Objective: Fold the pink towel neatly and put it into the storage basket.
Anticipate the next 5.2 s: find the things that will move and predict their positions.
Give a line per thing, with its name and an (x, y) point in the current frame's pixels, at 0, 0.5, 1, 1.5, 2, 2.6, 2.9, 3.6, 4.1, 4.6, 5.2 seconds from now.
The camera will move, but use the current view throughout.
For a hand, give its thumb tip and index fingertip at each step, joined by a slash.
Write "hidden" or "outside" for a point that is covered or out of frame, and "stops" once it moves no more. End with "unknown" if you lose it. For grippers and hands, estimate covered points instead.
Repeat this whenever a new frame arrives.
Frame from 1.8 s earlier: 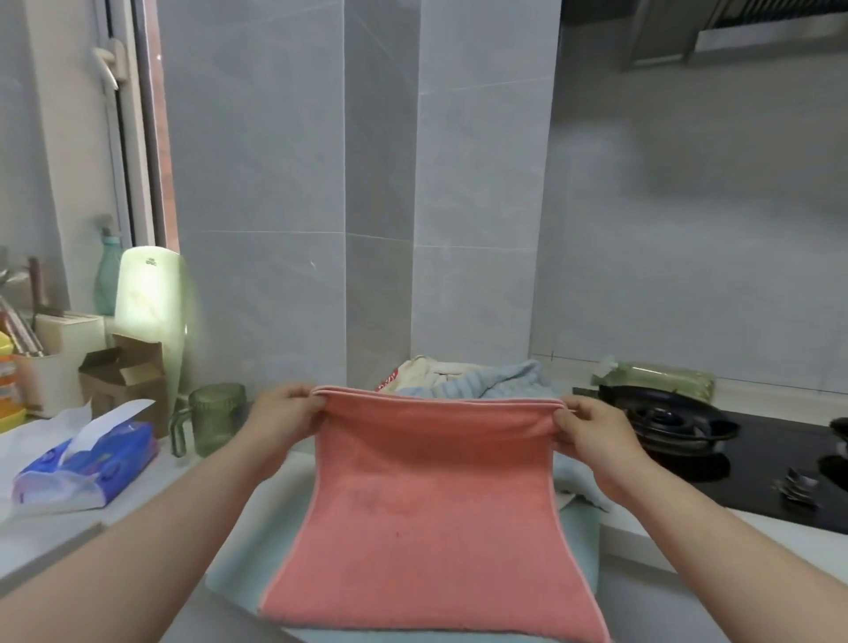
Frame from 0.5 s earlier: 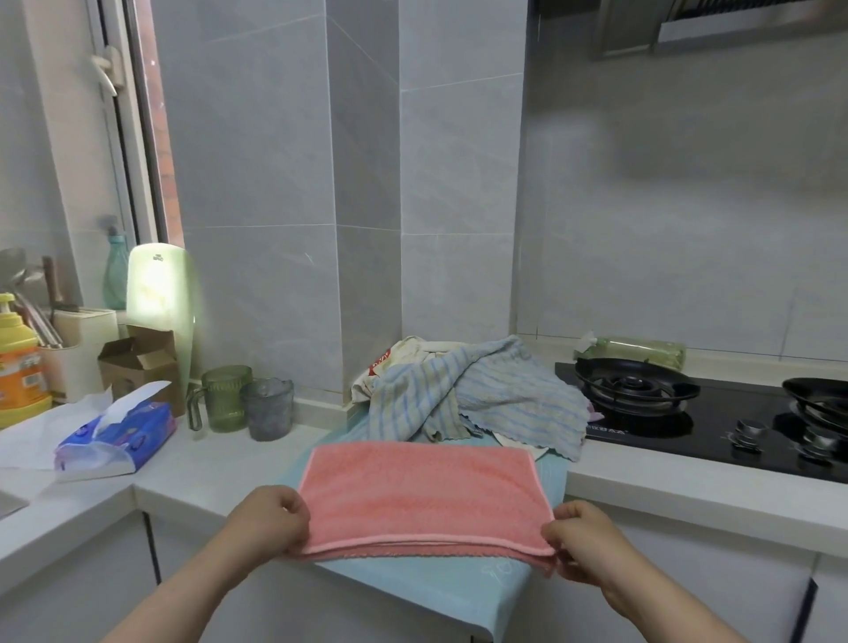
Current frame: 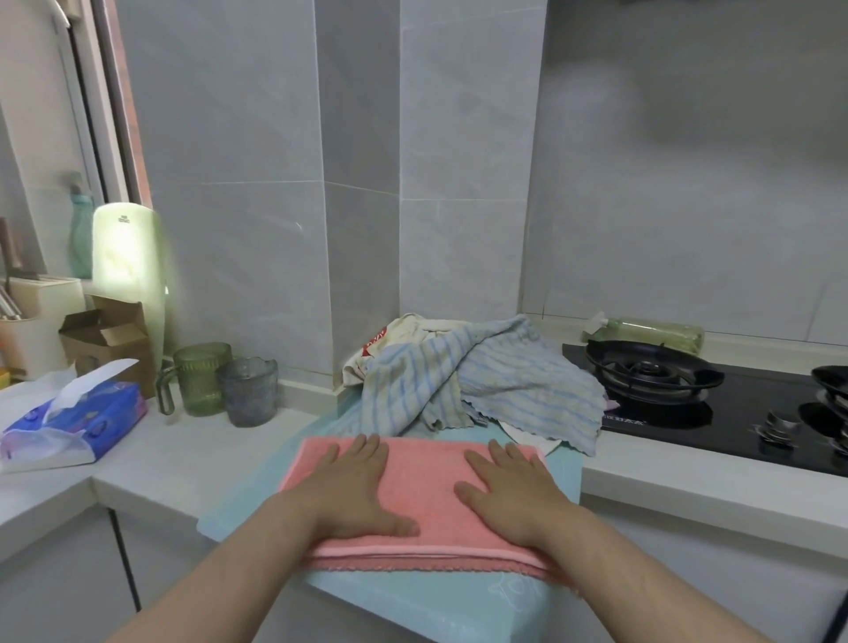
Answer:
pink towel: (424, 501) (441, 506) (473, 501) (522, 510) (414, 514) (461, 513) (432, 507) (402, 510) (415, 515) (430, 475) (408, 480)
left hand: (419, 530)/(388, 435) (415, 533)/(389, 438) (470, 544)/(448, 448) (532, 588)/(513, 474) (379, 460)/(384, 476) (440, 498)/(450, 451) (403, 481)/(415, 445) (345, 497)/(371, 481) (357, 501)/(369, 485) (392, 454)/(371, 358) (380, 490)/(393, 443)
right hand: (457, 480)/(467, 444) (523, 469)/(527, 482) (569, 468)/(549, 424) (600, 446)/(578, 408) (443, 475)/(434, 422) (515, 500)/(491, 480) (475, 490)/(462, 459) (426, 525)/(417, 480) (463, 494)/(481, 507) (471, 419)/(442, 408) (452, 465)/(431, 463)

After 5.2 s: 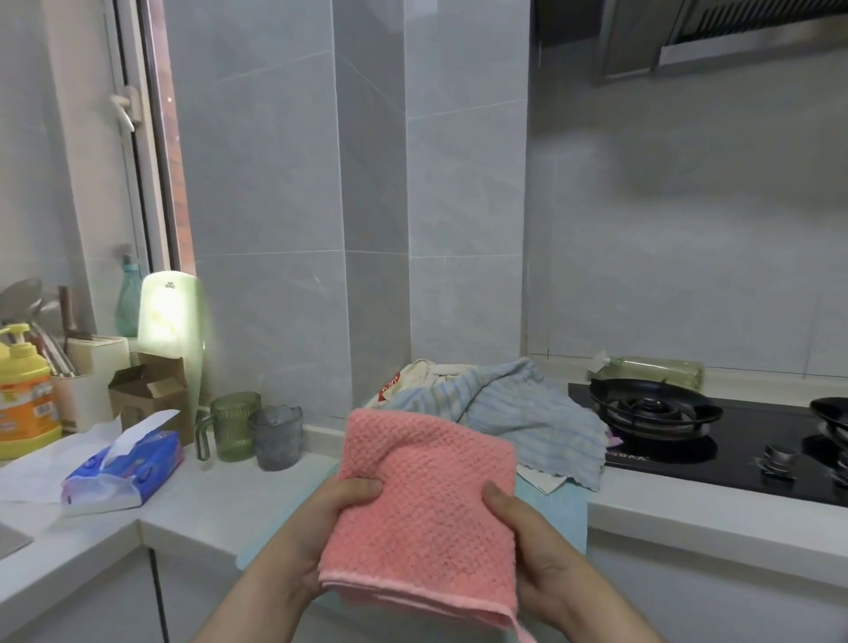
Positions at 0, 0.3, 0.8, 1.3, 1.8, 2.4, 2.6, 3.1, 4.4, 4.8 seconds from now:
pink towel: (424, 510) (430, 535) (439, 539) (435, 542) (437, 558) (429, 559) (432, 558) (440, 562) (438, 493) (437, 491)
left hand: (400, 516)/(410, 478) (384, 523)/(380, 526) (386, 546)/(395, 498) (369, 548)/(390, 543) (368, 575)/(391, 540) (393, 515)/(371, 535) (407, 515)/(410, 521) (415, 538)/(416, 497) (395, 489)/(393, 477) (388, 502)/(392, 481)
right hand: (460, 495)/(444, 497) (475, 536)/(469, 513) (506, 556)/(477, 532) (496, 539)/(479, 489) (509, 576)/(489, 544) (445, 505)/(446, 513) (447, 529)/(454, 531) (476, 546)/(460, 501) (485, 489)/(493, 492) (484, 488)/(480, 476)

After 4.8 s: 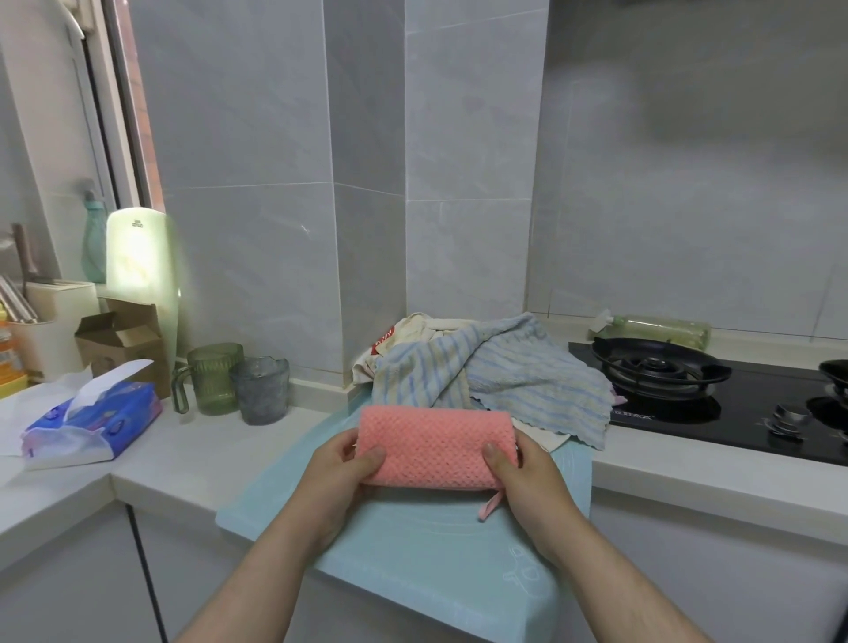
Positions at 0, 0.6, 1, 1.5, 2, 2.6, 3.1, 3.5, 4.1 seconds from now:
pink towel: (435, 448) (440, 448) (440, 452) (441, 451) (440, 448) (435, 445) (429, 339) (536, 276) (822, 251)
left hand: (381, 458)/(385, 437) (392, 456)/(379, 409) (384, 453)/(382, 410) (389, 457)/(383, 415) (389, 459)/(379, 410) (385, 449)/(376, 419) (364, 348)/(357, 340) (452, 272)/(450, 270) (722, 255)/(695, 242)
right hand: (486, 445)/(482, 432) (491, 454)/(501, 437) (495, 454)/(498, 416) (491, 453)/(497, 413) (487, 456)/(496, 414) (490, 445)/(497, 415) (505, 347)/(511, 310) (631, 292)/(636, 272) outside

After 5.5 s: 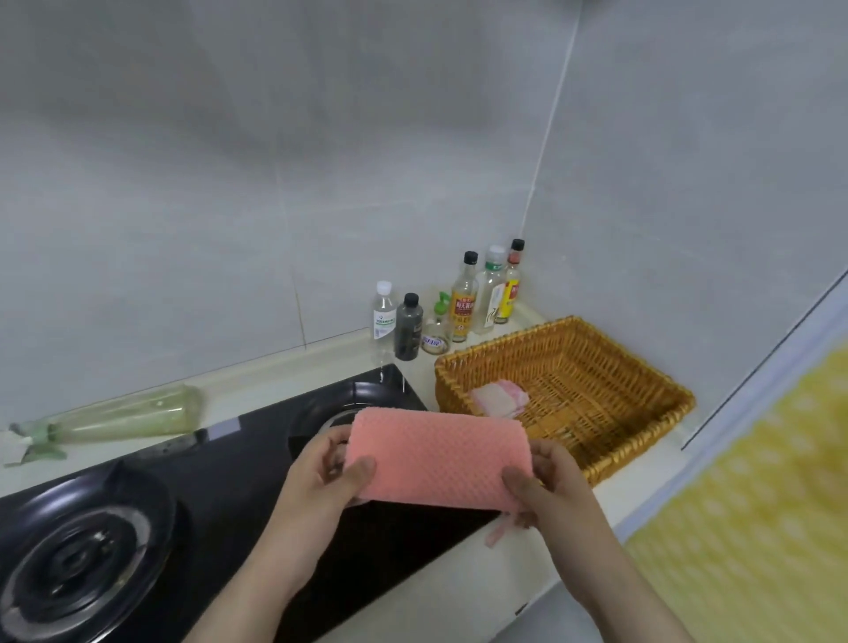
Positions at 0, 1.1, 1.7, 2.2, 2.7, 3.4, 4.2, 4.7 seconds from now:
pink towel: (437, 459) (542, 380) (531, 414) (521, 436) (536, 424) (527, 431) stops
left hand: (371, 463)/(368, 433) (515, 394)/(500, 359) (523, 420)/(510, 431) (522, 439)/(500, 459) (534, 395)/(493, 376) (516, 413)/(478, 393) (516, 404)/(479, 387) (516, 404)/(480, 391)
right hand: (505, 467)/(510, 449) (581, 375)/(569, 345) (571, 405)/(550, 381) (557, 424)/(536, 405) (551, 428)/(533, 405) (548, 430)/(530, 410) (547, 430)/(534, 414) (546, 410)/(526, 384)

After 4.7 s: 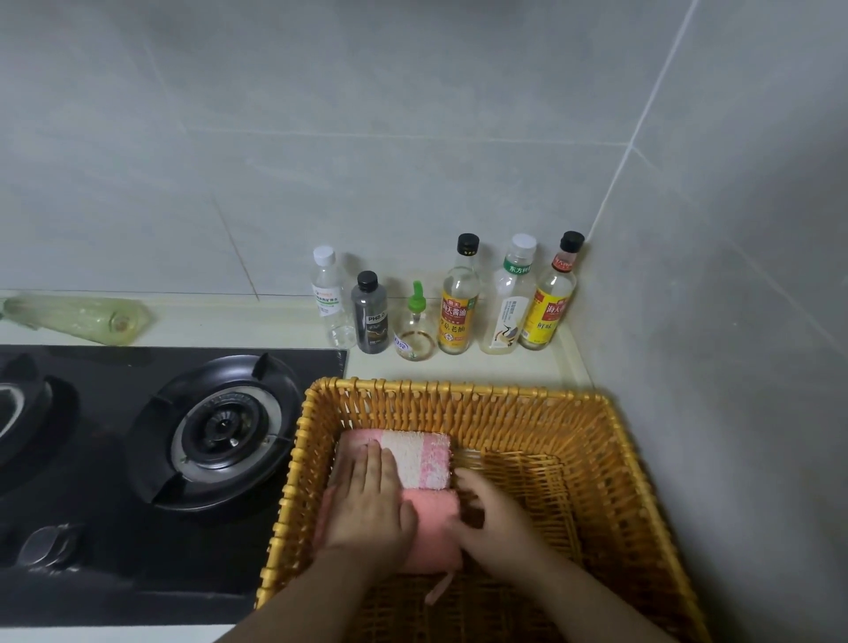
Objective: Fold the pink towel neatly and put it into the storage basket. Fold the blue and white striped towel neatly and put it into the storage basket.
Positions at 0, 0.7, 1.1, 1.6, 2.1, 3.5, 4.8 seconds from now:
pink towel: (423, 530) (356, 543) (356, 543) (356, 543) (356, 543) hidden hidden
left hand: (405, 489)/(382, 440) (266, 551)/(294, 509) outside unknown
right hand: (442, 522)/(450, 464) (415, 499)/(405, 462) (238, 579)/(215, 549) outside unknown

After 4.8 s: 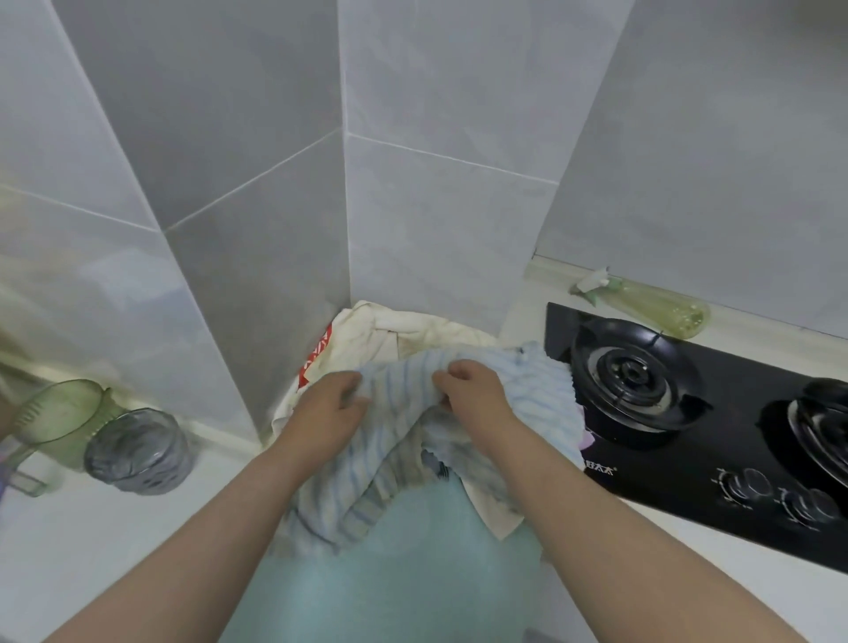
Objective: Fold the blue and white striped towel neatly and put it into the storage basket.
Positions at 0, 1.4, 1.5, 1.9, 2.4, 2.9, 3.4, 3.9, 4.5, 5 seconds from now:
blue and white striped towel: (417, 418) (446, 482) (444, 480) (438, 485) (438, 553) outside outside outside (371, 630) (380, 533)
left hand: (364, 398)/(369, 387) (389, 432)/(354, 416) (389, 423)/(382, 432) (361, 423)/(369, 415) (285, 533)/(276, 506) outside/(62, 642) outside unknown
right hand: (438, 379)/(450, 387) (535, 467)/(556, 494) (533, 470)/(550, 496) (553, 483)/(555, 498) (660, 613)/(660, 581) outside outside unknown

